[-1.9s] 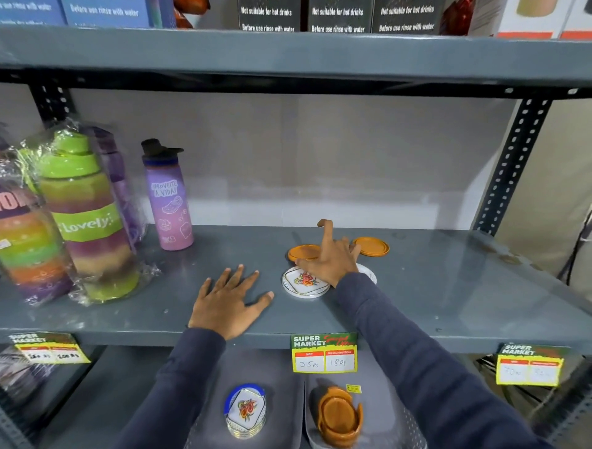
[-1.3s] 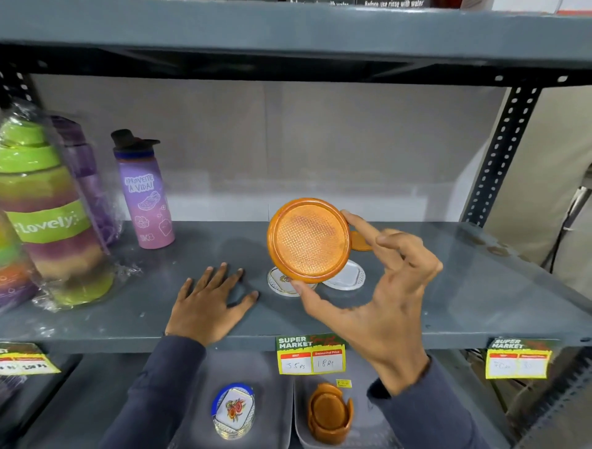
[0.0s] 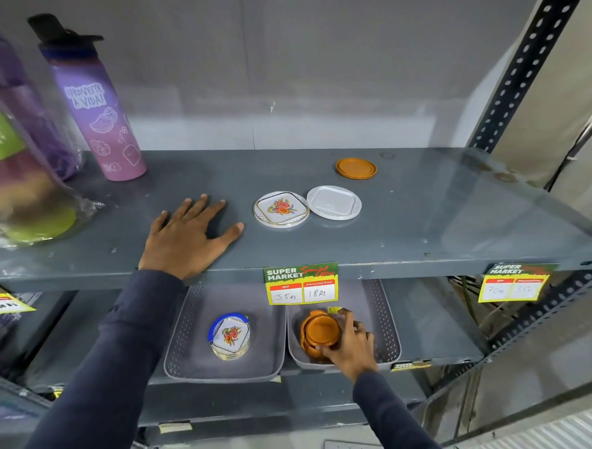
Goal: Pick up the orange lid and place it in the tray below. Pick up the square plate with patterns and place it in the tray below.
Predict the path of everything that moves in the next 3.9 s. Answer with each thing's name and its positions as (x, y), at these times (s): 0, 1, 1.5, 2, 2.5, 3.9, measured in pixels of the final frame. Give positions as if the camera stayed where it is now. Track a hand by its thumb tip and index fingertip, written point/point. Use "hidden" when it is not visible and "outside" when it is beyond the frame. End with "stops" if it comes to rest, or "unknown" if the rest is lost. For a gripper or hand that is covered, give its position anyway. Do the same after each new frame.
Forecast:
square floral-patterned plate: (281, 208) (281, 208) (272, 180) (264, 126) (222, 344) (230, 335)
right hand: (316, 346)/(338, 313) (255, 221)/(288, 160) (244, 209)/(291, 145) (213, 205)/(326, 62) (196, 418)/(230, 306) (225, 354)/(228, 326)

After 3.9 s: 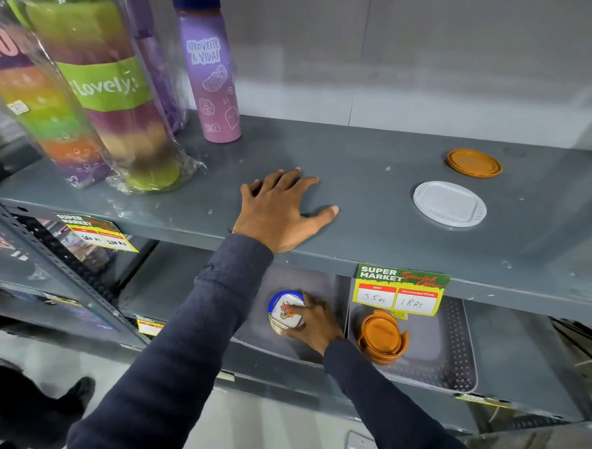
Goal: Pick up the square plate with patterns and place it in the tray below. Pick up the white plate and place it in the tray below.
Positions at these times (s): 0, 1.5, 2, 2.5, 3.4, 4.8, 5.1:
white plate with floral face: (450, 204) (511, 154) outside (484, 279) (292, 326) (285, 310) (285, 313)
right hand: (283, 330)/(288, 303) (465, 189)/(577, 123) outside/(476, 103) (523, 314)/(417, 212) (277, 346)/(305, 319) (280, 335)/(297, 298) (278, 337)/(293, 292)

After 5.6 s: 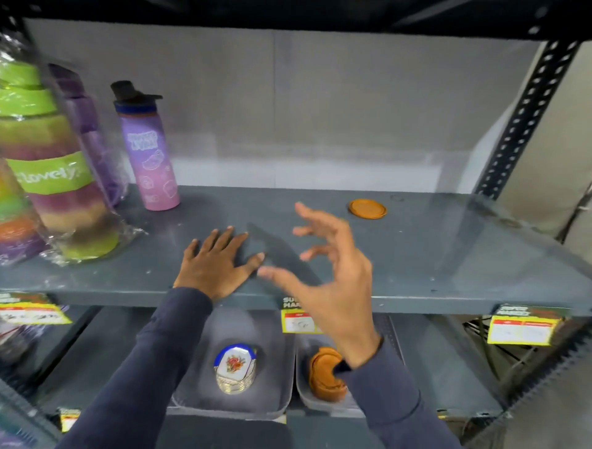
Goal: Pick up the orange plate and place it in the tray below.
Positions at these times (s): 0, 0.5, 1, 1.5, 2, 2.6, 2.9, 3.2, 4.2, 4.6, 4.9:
round orange textured plate: (367, 208) (367, 208) (365, 201) (368, 150) (365, 186) (367, 299) (360, 345) (334, 409) (336, 367) (331, 366) (328, 367)
right hand: (263, 270)/(303, 213) (340, 210)/(376, 184) (350, 209)/(379, 192) (341, 196)/(437, 152) (399, 188)/(312, 198) (386, 315)/(299, 273) (386, 364)/(314, 323) (352, 422)/(309, 403) (328, 375)/(343, 360) (323, 367)/(349, 354) (318, 369)/(347, 371)

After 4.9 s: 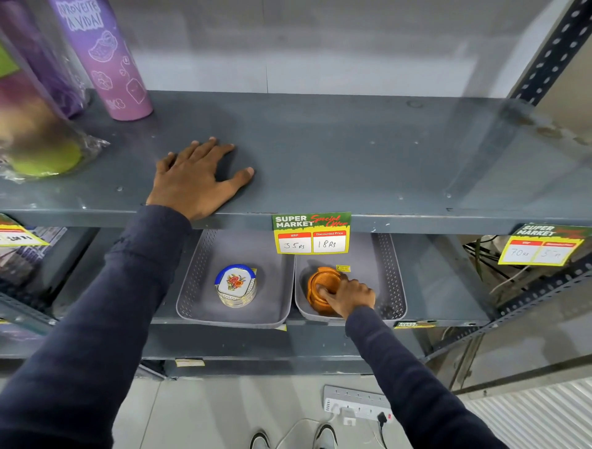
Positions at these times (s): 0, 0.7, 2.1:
round orange textured plate: (326, 285) (321, 284) (311, 282)
right hand: (316, 287)/(345, 288) (310, 296)/(336, 260) (233, 314)/(240, 264)

